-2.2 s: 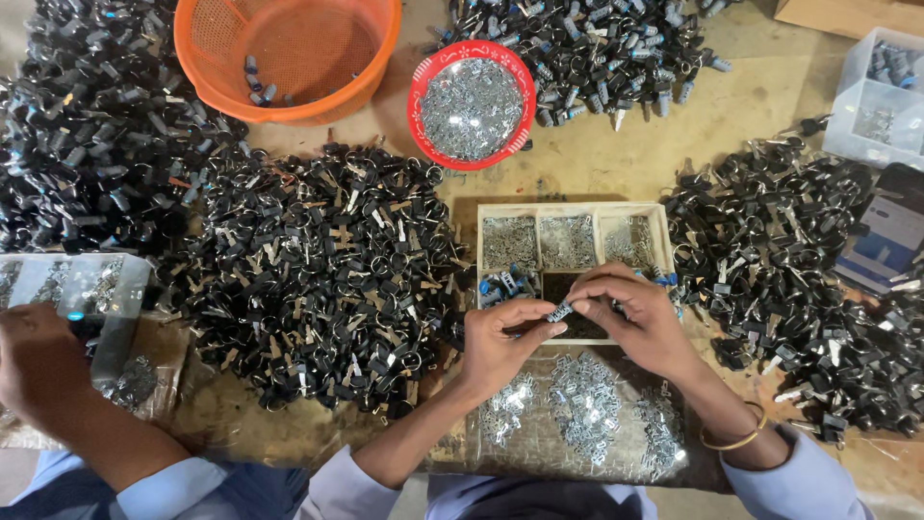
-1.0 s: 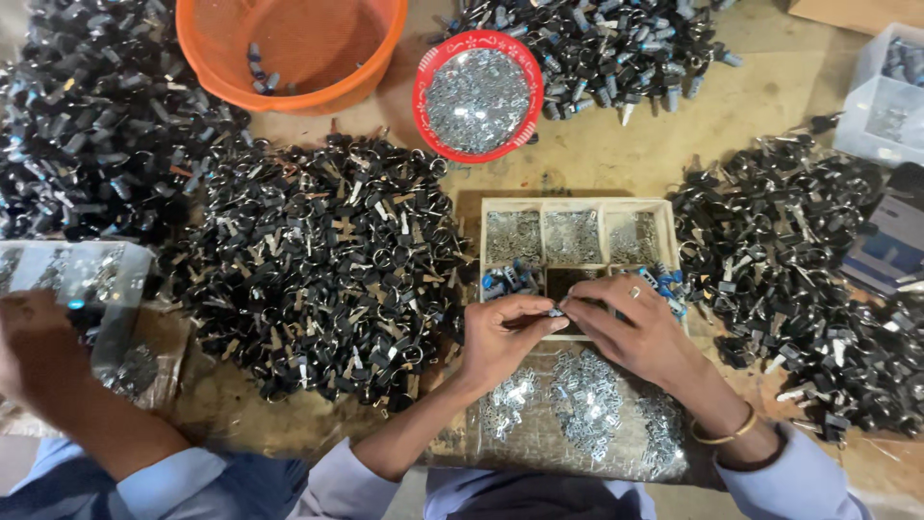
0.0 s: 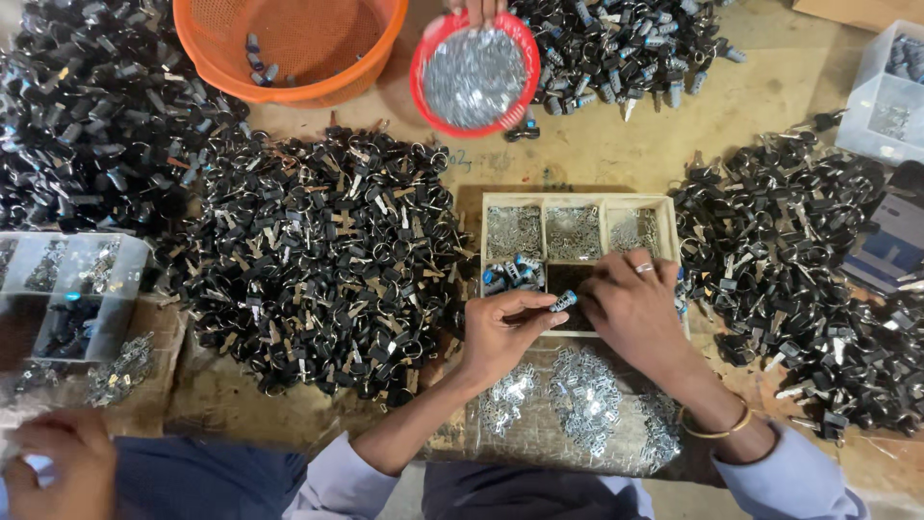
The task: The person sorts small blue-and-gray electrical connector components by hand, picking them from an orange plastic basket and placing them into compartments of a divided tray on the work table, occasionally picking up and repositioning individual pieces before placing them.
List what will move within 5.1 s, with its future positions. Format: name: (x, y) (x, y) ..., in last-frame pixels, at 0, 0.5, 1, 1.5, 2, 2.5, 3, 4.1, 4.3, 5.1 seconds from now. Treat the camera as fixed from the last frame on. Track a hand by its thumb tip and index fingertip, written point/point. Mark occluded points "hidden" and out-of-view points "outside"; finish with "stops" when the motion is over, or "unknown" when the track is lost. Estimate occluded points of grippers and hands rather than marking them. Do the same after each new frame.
right hand: (583, 299)/(586, 288) (578, 309)/(573, 292) (595, 331)/(578, 303) (597, 300)/(584, 283) (584, 306)/(583, 294) (578, 295)/(581, 284) (570, 306)/(570, 295) (591, 297)/(593, 288) (592, 299)/(594, 285) (588, 310)/(572, 294)

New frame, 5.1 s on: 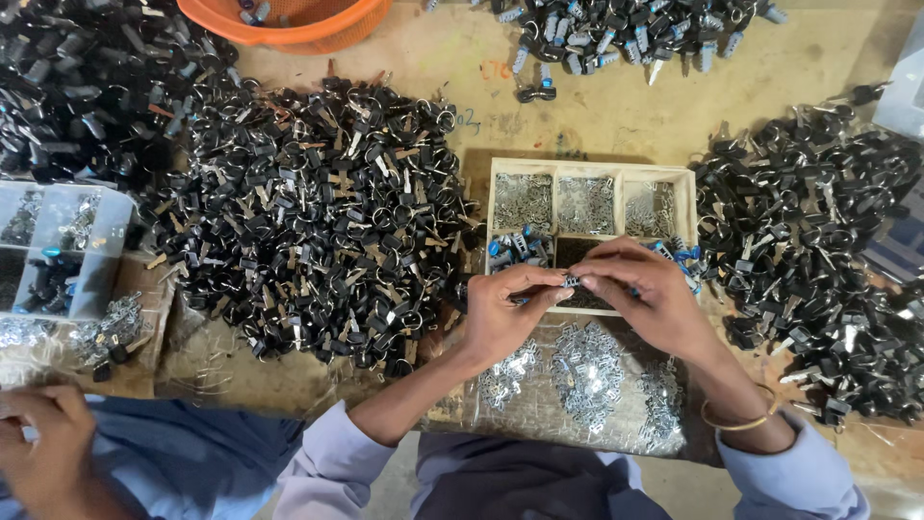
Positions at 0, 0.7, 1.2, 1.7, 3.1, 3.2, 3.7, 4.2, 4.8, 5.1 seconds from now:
blue-and-gray slotted cylindrical component: (570, 280) (564, 274) (484, 355) (522, 425) (547, 432) (546, 431) (542, 430) (546, 427) (562, 437) (579, 478)
left hand: (564, 292)/(563, 278) (552, 292)/(547, 275) (486, 368)/(475, 344) (517, 435)/(513, 414) (542, 451)/(538, 428) (541, 451)/(537, 427) (536, 449)/(531, 426) (539, 445)/(534, 422) (550, 454)/(547, 440) (562, 486)/(562, 467)
right hand: (594, 284)/(578, 266) (663, 352)/(663, 334) (529, 429)/(543, 384) (563, 455)/(560, 443) (611, 434)/(629, 401) (613, 438)/(638, 397) (607, 458)/(620, 418) (587, 449)/(589, 436) (572, 454)/(588, 437) (604, 483)/(605, 457)

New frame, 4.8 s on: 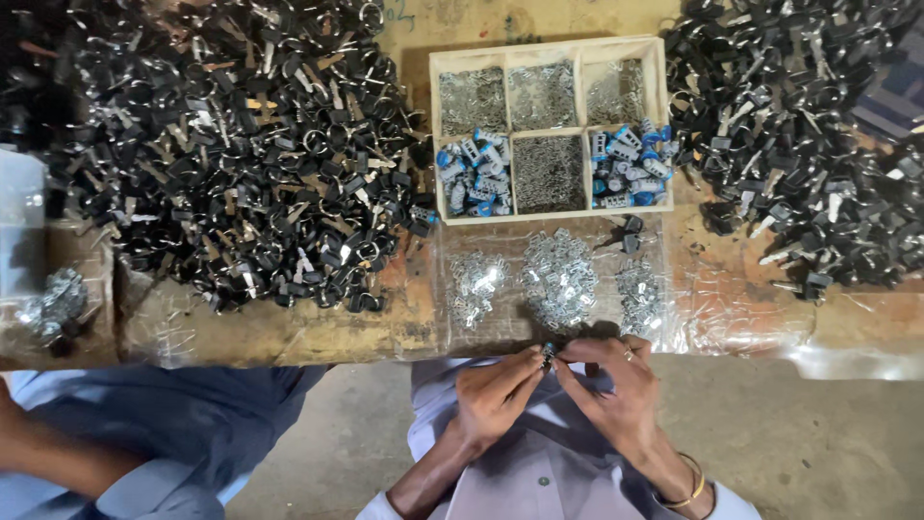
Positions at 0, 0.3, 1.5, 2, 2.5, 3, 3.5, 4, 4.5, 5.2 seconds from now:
blue-and-gray slotted cylindrical component: (549, 354) (569, 390) (532, 344) (535, 342) (539, 347) (536, 355) (523, 346) (524, 343) (520, 341) (504, 340)
left hand: (539, 371)/(535, 358) (554, 399)/(552, 381) (522, 360)/(517, 338) (524, 363)/(520, 344) (528, 367)/(527, 349) (528, 369)/(522, 354) (518, 362)/(509, 344) (518, 359)/(513, 338) (508, 358)/(506, 342) (503, 356)/(494, 337)
right hand: (560, 368)/(574, 351) (593, 391)/(592, 367) (548, 357)/(550, 337) (544, 360)/(554, 342) (550, 365)/(560, 348) (560, 363)/(557, 342) (560, 368)/(560, 357) (543, 358)/(541, 344) (534, 357)/(530, 340) (545, 368)/(539, 360)

